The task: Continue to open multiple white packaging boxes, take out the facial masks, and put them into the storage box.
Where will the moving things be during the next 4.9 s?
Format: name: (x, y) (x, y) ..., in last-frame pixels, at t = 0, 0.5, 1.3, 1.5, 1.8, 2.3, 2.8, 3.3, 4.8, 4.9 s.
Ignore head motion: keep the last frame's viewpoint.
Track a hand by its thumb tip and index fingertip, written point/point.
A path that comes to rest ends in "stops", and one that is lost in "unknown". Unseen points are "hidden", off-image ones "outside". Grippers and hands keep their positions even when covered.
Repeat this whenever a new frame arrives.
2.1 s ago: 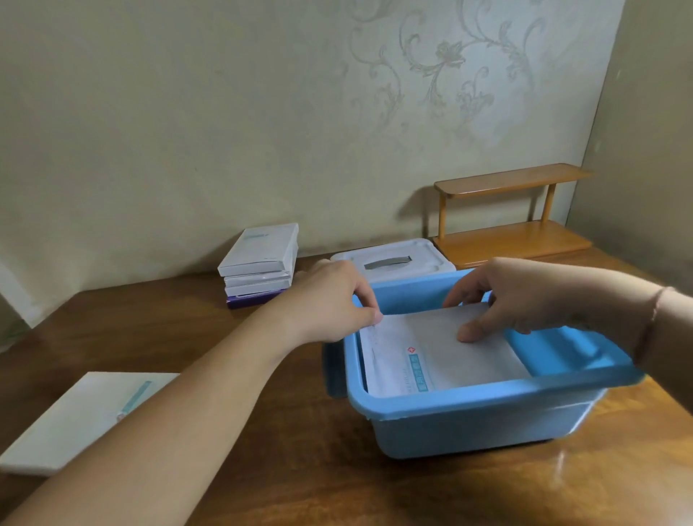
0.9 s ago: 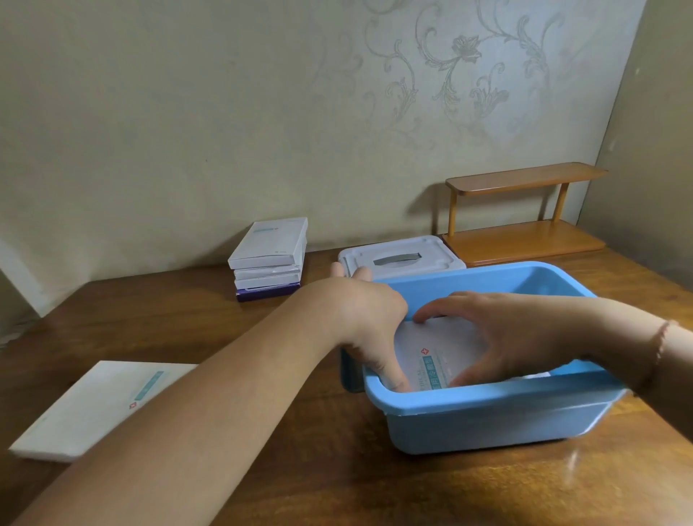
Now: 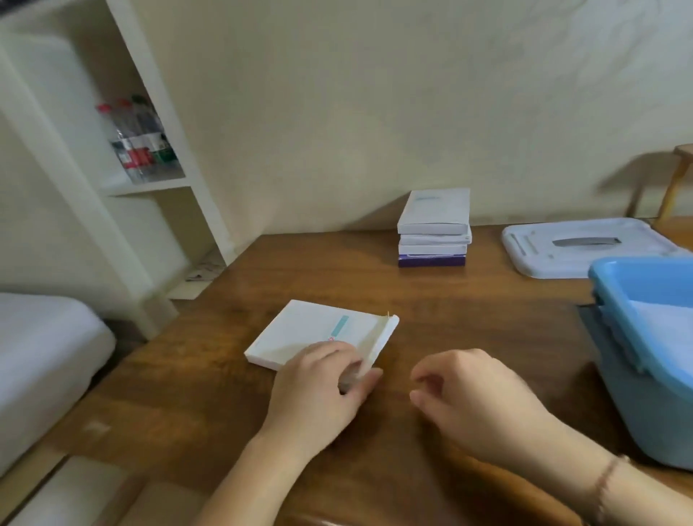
white facial mask packaging box: (319, 336) (308, 334) (324, 338) (323, 339) (321, 338) (333, 346) (379, 341) stops
white facial mask sachet: hidden hidden hidden hidden (376, 366) (419, 379) (579, 403) outside (673, 333) (673, 333)
left hand: (384, 370)/(366, 349) (325, 338)/(329, 353) (327, 342)/(332, 351) (325, 345)/(329, 355) (321, 339)/(326, 353) (365, 379)/(361, 373) (598, 331)/(621, 296) (674, 184)/(660, 177) (400, 426)/(384, 337) (388, 432)/(369, 356)
right hand: (408, 383)/(406, 377) (369, 358)/(356, 349) (371, 366)/(363, 364) (393, 396)/(385, 392) (417, 379)/(416, 396) (444, 379)/(458, 376) (622, 337)/(628, 303) outside (544, 460)/(534, 459) (453, 430)/(447, 406)

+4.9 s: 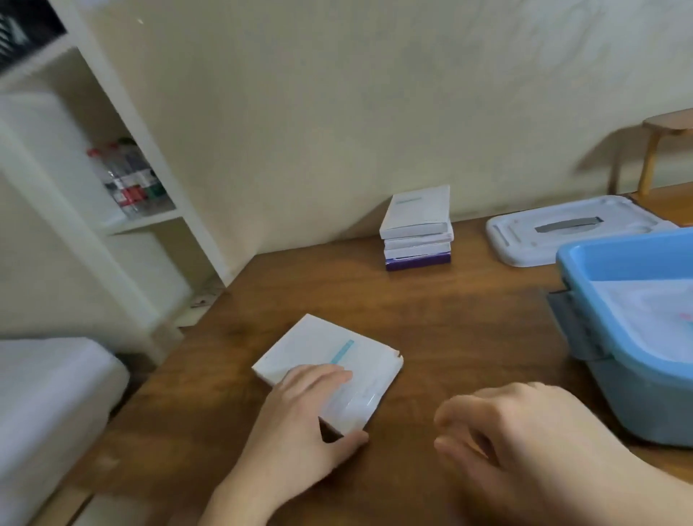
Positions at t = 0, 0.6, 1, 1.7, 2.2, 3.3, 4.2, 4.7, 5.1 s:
white facial mask packaging box: (327, 363) (287, 361) (290, 365) (302, 355) (300, 345) (368, 338) (368, 338) (368, 338) (317, 352)
white facial mask sachet: hidden hidden hidden (373, 393) (408, 389) outside (678, 321) (658, 297) (658, 297)
left hand: (378, 438)/(356, 364) (281, 363)/(284, 388) (288, 370)/(290, 385) (317, 381)/(311, 387) (382, 359)/(380, 334) outside/(654, 111) (689, 358)/(615, 293) (563, 301)/(543, 252) (373, 428)/(361, 390)
right hand: (423, 431)/(422, 406) (359, 383)/(336, 375) (382, 412)/(364, 405) (420, 414)/(411, 417) (441, 411)/(437, 409) outside outside outside (414, 416)/(414, 408)

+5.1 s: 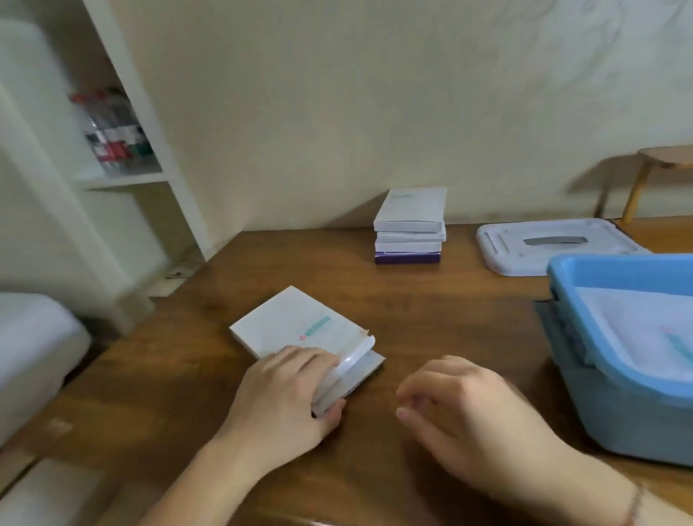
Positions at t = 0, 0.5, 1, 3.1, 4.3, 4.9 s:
white facial mask packaging box: (301, 334) (290, 330) (287, 330) (303, 312) stops
white facial mask sachet: (352, 380) (331, 385) hidden (602, 380) (683, 352) (691, 351)
left hand: (348, 416)/(340, 377) (334, 401)/(329, 353) (320, 400)/(326, 366) (560, 311)/(599, 212) (635, 376)/(682, 294) (633, 369)/(654, 322)
right hand: (395, 407)/(394, 399) (377, 378)/(374, 386) (365, 373)/(365, 381) outside outside outside

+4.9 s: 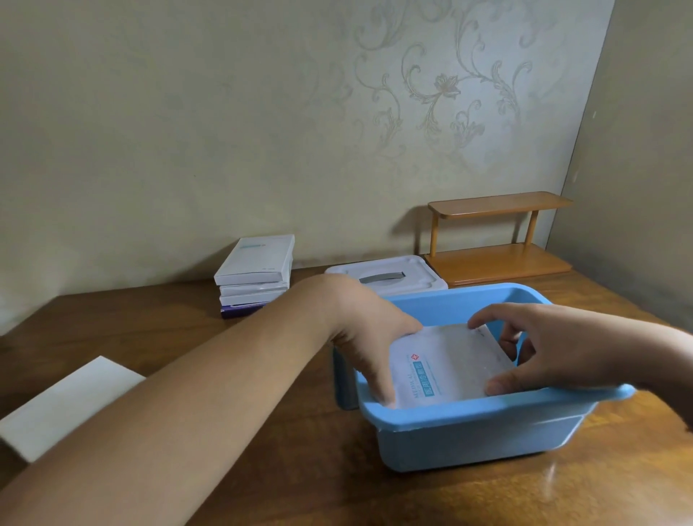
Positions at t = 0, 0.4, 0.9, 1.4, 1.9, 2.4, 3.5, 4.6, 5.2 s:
white facial mask packaging box: (74, 405) (74, 405) (51, 425) (47, 428) (59, 414) (72, 411) (85, 424) stops
white facial mask sachet: (449, 365) (422, 348) (422, 348) (422, 348) (422, 348) (422, 348) hidden hidden hidden
white facial mask sachet: hidden hidden hidden hidden (141, 464) (200, 455) (382, 298) (435, 364) (384, 373)
left hand: (396, 397)/(416, 350) (269, 405)/(283, 332) (137, 469)/(135, 427) (98, 455)/(95, 465) (61, 434)/(42, 471) (69, 433)/(60, 457) (339, 270)/(334, 242) (412, 398)/(386, 351) (431, 363)/(389, 275)
right hand: (481, 386)/(452, 319) (442, 310)/(439, 251) outside/(154, 479) (146, 474)/(138, 456) (168, 472)/(171, 484) (205, 447)/(217, 435) (385, 366)/(401, 305) (465, 396)/(430, 330) (562, 281)/(534, 241)

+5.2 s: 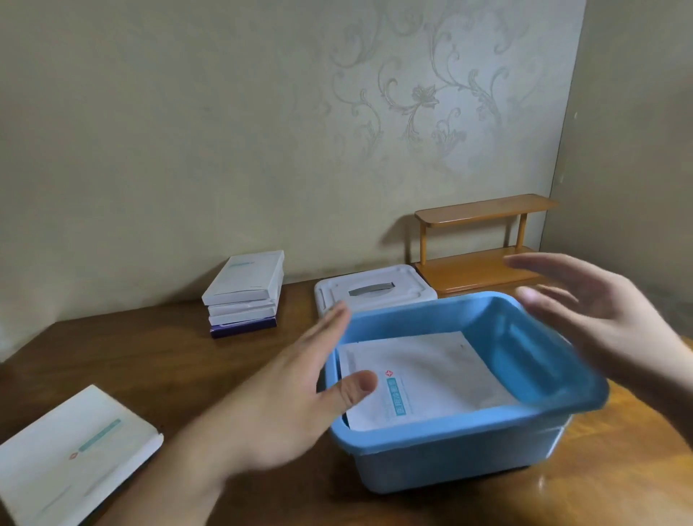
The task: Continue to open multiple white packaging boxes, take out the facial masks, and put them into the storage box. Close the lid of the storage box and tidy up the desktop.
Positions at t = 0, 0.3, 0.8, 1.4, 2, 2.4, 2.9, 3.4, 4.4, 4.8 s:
blue plastic storage box: (460, 393) (457, 392) (406, 393) (406, 418) (406, 418) (406, 418) (409, 422) (412, 427) hidden hidden
white lid with gray handle: (374, 290) (374, 290) (374, 290) (373, 297) (360, 269) (378, 360) (397, 394) (401, 407) (396, 379) (396, 379)
left hand: (387, 385)/(357, 293) (359, 380)/(312, 312) (240, 355)/(264, 302) (304, 255)/(309, 295) (303, 272)/(284, 257) (300, 407)/(243, 340) (272, 388)/(272, 376) (277, 375)/(264, 379) (151, 434)/(121, 405) outside/(53, 500)
right hand: (520, 294)/(501, 252) (536, 312)/(506, 301) (468, 309)/(455, 297) (408, 277)/(413, 286) (421, 261)/(420, 232) (437, 302)/(461, 339) (496, 357)/(495, 354) (483, 336)/(480, 329) (290, 291)/(295, 276) (142, 417)/(142, 410)

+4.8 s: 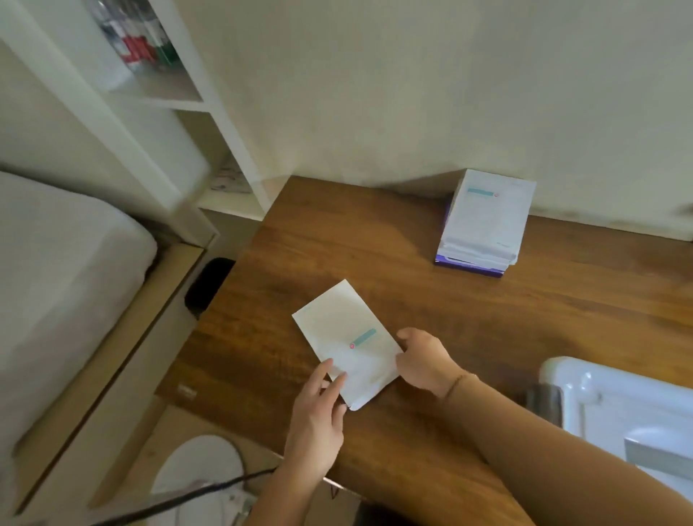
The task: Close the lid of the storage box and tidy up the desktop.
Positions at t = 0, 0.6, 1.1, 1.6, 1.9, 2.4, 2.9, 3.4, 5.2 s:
white facial mask packaging box: (349, 342) (362, 310) (363, 262) (367, 264) (368, 264) (369, 256) (462, 177) (501, 201) (560, 202)
blue plastic storage box: hidden (510, 382) (510, 382) (510, 382) (510, 382) (510, 382) hidden hidden outside
left hand: (348, 416)/(349, 377) (325, 323)/(333, 307) (335, 250)/(342, 235) (342, 244)/(349, 237) (345, 248)/(349, 240) (352, 260)/(336, 226) (443, 197)/(411, 159) (480, 200)/(471, 190) (656, 499)/(571, 372)
right hand: (404, 353)/(393, 333) (398, 311)/(394, 294) (390, 236)/(389, 231) (402, 247)/(394, 241) (402, 254)/(394, 249) (405, 252)/(401, 241) (488, 177)/(507, 154) (517, 215)/(520, 206) outside

